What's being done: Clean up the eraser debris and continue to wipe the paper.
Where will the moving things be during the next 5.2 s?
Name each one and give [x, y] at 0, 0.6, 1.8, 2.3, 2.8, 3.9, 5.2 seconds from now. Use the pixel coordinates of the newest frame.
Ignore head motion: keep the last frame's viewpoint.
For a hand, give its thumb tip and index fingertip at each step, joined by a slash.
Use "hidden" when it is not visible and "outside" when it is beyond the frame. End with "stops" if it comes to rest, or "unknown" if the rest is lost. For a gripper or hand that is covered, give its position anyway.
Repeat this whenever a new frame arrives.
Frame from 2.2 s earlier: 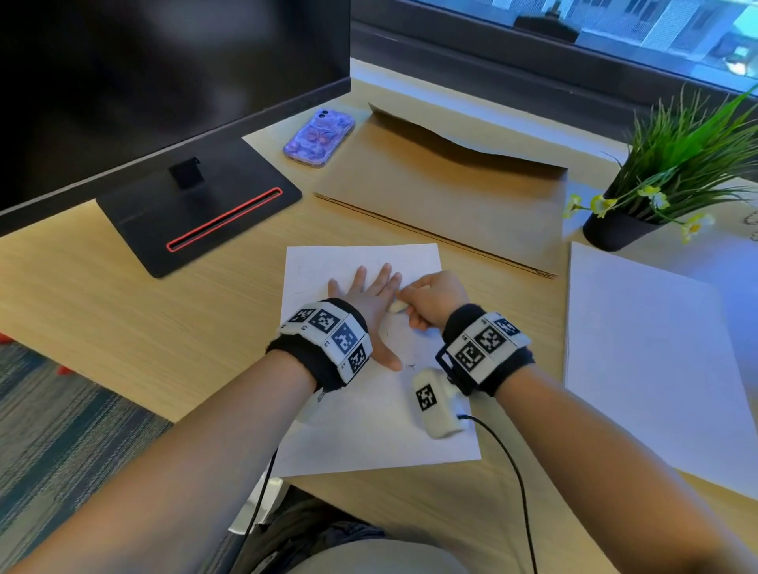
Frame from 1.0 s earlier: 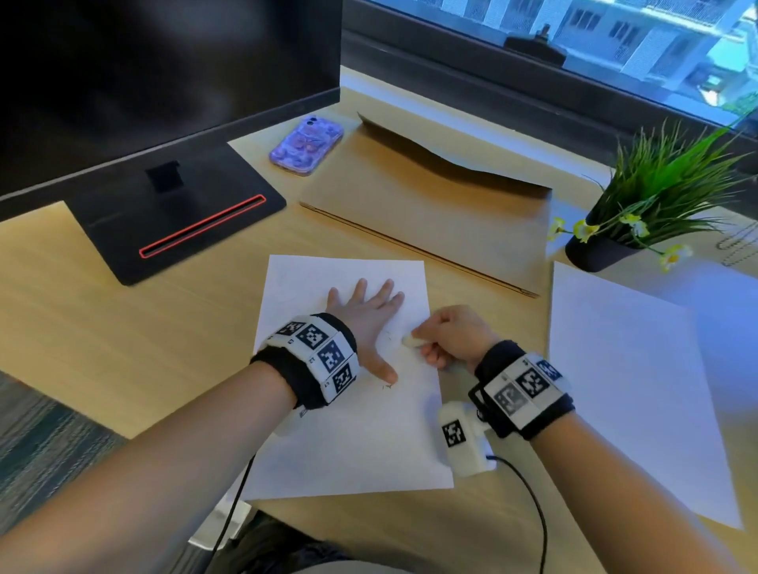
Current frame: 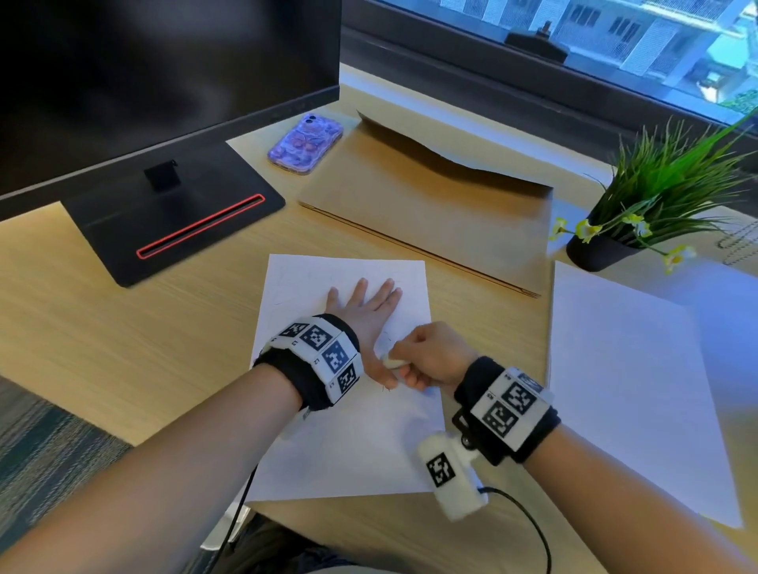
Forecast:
small white eraser: [393, 362] [412, 312] [400, 346] [424, 324] [422, 310] [417, 359] [424, 374]
left hand: [392, 385]/[395, 287] [393, 385]/[395, 288] [392, 384]/[395, 287] [389, 386]/[401, 292] [408, 377]/[401, 288] [404, 383]/[400, 289] [404, 387]/[405, 290]
right hand: [395, 354]/[400, 366] [414, 299]/[415, 308] [402, 335]/[407, 344] [426, 312]/[427, 322] [425, 297]/[425, 305] [417, 345]/[420, 353] [425, 359]/[427, 364]

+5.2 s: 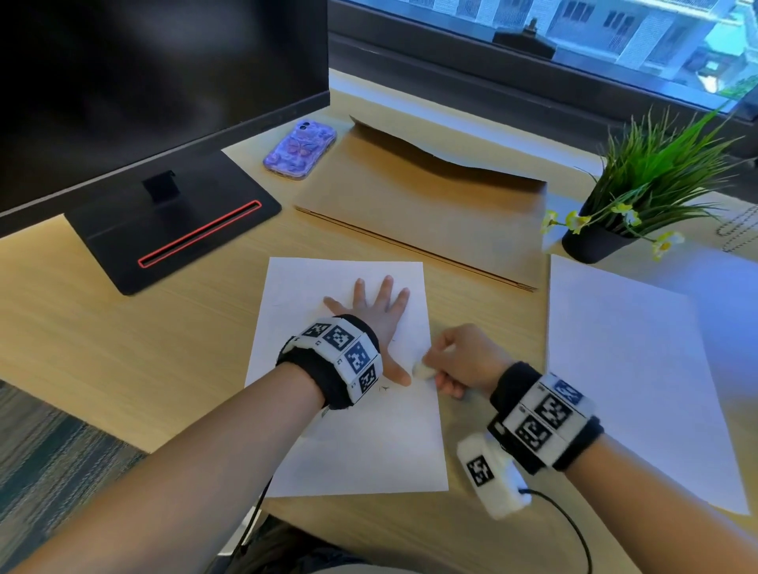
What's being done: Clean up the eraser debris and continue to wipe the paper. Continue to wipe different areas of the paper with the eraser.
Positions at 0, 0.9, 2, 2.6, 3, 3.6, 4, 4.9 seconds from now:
small white eraser: [423, 370] [435, 381] [370, 402] [389, 347] [345, 357] [409, 308] [395, 315] [501, 303]
left hand: [403, 384]/[402, 289] [403, 385]/[404, 289] [302, 352]/[327, 289] [299, 357]/[328, 285] stops
right hand: [422, 355]/[425, 360] [433, 361]/[434, 369] [337, 389]/[322, 421] [369, 313]/[353, 331] [325, 327]/[312, 341] [382, 297]/[376, 301] [366, 305]/[359, 306] [466, 292]/[464, 295]

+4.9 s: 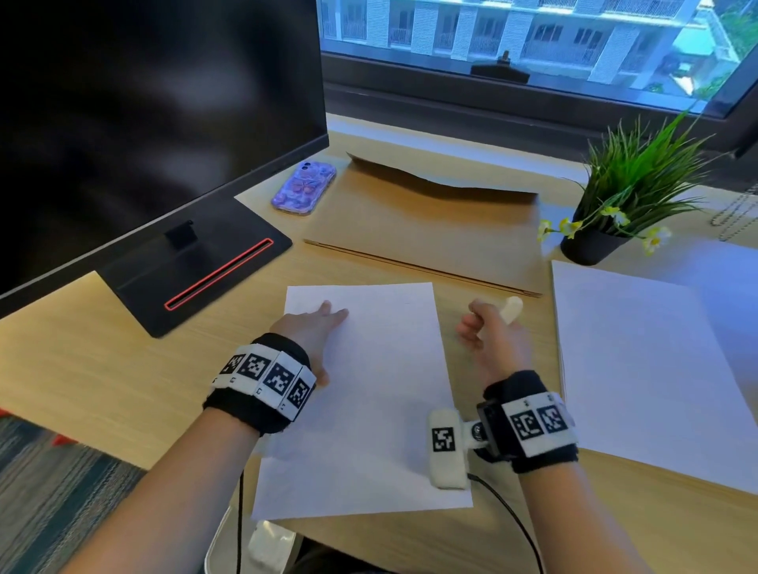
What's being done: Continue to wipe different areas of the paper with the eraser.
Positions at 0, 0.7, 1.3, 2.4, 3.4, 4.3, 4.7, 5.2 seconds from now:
small white eraser: [509, 311] [429, 310] [387, 345] [379, 344] [406, 323] [396, 322] [395, 321] [394, 350]
left hand: [322, 380]/[342, 307] [375, 364]/[373, 296] [379, 374]/[378, 297] [380, 373]/[379, 297] [378, 371]/[377, 296] [397, 374]/[381, 296] stops
right hand: [474, 303]/[473, 307] [425, 309]/[418, 318] [379, 342]/[388, 341] [376, 337]/[374, 338] [405, 318]/[398, 320] [395, 314]/[396, 314] [394, 313]/[394, 309] [391, 344]/[390, 342]

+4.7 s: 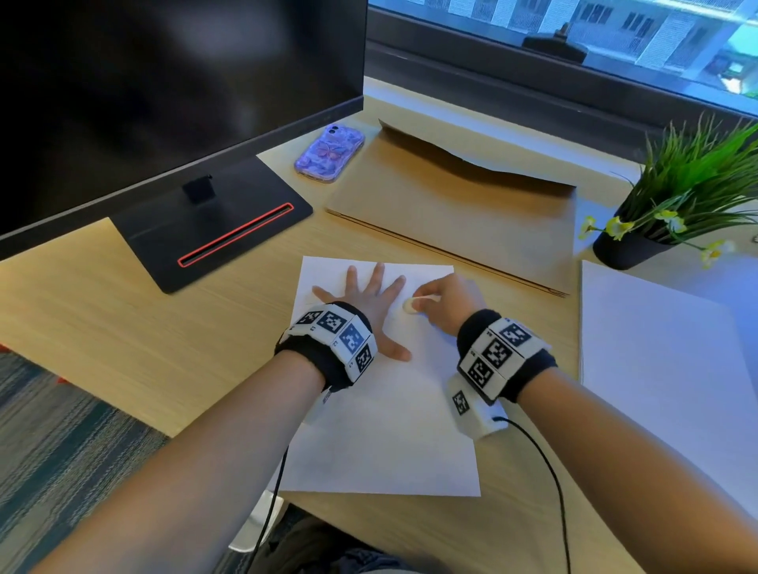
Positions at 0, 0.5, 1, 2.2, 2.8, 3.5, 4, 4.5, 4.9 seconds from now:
small white eraser: [412, 304] [408, 334] [420, 351] [370, 306] [368, 332] [367, 316] [370, 327] [382, 299] [381, 306]
left hand: [409, 358]/[400, 276] [408, 359]/[399, 276] [396, 361]/[398, 277] [368, 360]/[384, 271] [368, 358]/[375, 259] [367, 360]/[371, 262] stops
right hand: [412, 296]/[412, 292] [407, 328]/[405, 326] [413, 345]/[415, 350] [368, 303]/[363, 302] [366, 329]/[363, 325] [365, 315]/[362, 307] [370, 322]/[366, 316] [379, 297]/[378, 289] [379, 301]/[379, 296]

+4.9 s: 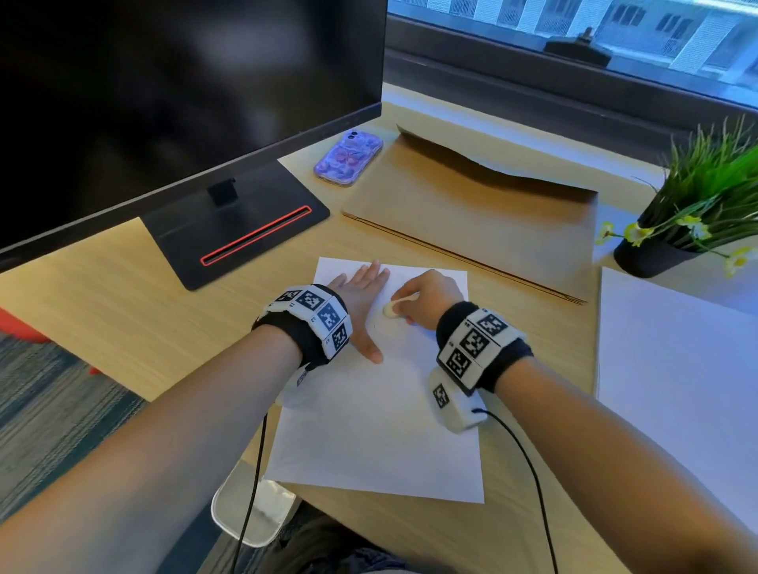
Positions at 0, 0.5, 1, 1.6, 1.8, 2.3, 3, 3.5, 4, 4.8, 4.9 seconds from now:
small white eraser: [393, 308] [391, 332] [399, 345] [415, 308] [406, 330] [393, 338] [390, 336] [394, 316] [399, 296] [395, 300] [389, 302]
left hand: [378, 361]/[384, 266] [378, 360]/[383, 265] [379, 360]/[385, 266] [393, 364]/[397, 278] [393, 364]/[399, 277] [395, 367]/[403, 280] [394, 364]/[383, 271] [396, 361]/[384, 270] [396, 361]/[385, 269] [374, 344]/[387, 269] [376, 346]/[387, 272]
right hand: [391, 303]/[391, 298] [391, 328]/[388, 322] [397, 341]/[396, 342] [415, 302]/[412, 301] [406, 325]/[404, 324] [390, 333]/[390, 335] [387, 331]/[386, 330] [392, 306]/[391, 302] [399, 286]/[398, 284] [396, 289]/[397, 295] [391, 298]/[390, 304]

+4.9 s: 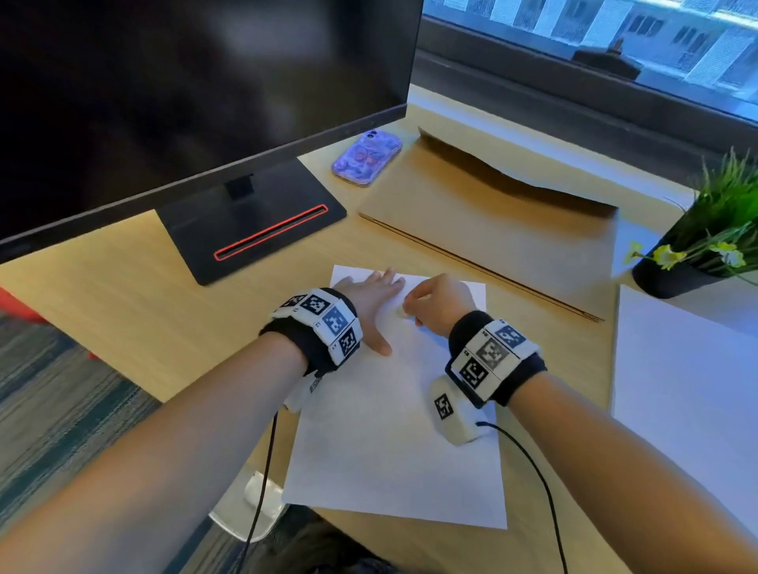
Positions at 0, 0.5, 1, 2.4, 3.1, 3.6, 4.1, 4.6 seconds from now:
small white eraser: [404, 310] [396, 326] [411, 301] [444, 325] [416, 304] [413, 313] [408, 330] [437, 325]
white paper sheet with faint pencil marks: [402, 391] [402, 391] [402, 391] [385, 390] stops
left hand: [388, 353]/[403, 278] [387, 354]/[402, 277] [387, 353]/[402, 276] [399, 360]/[416, 279] [398, 363]/[417, 278] [399, 362]/[417, 278] [397, 361]/[415, 278] [420, 362]/[431, 284]
right hand: [406, 306]/[405, 312] [399, 316]/[402, 318] [418, 287]/[417, 295] [438, 322]/[440, 323] [416, 302]/[415, 300] [411, 313]/[407, 310] [403, 331]/[405, 331] [431, 323]/[434, 322]

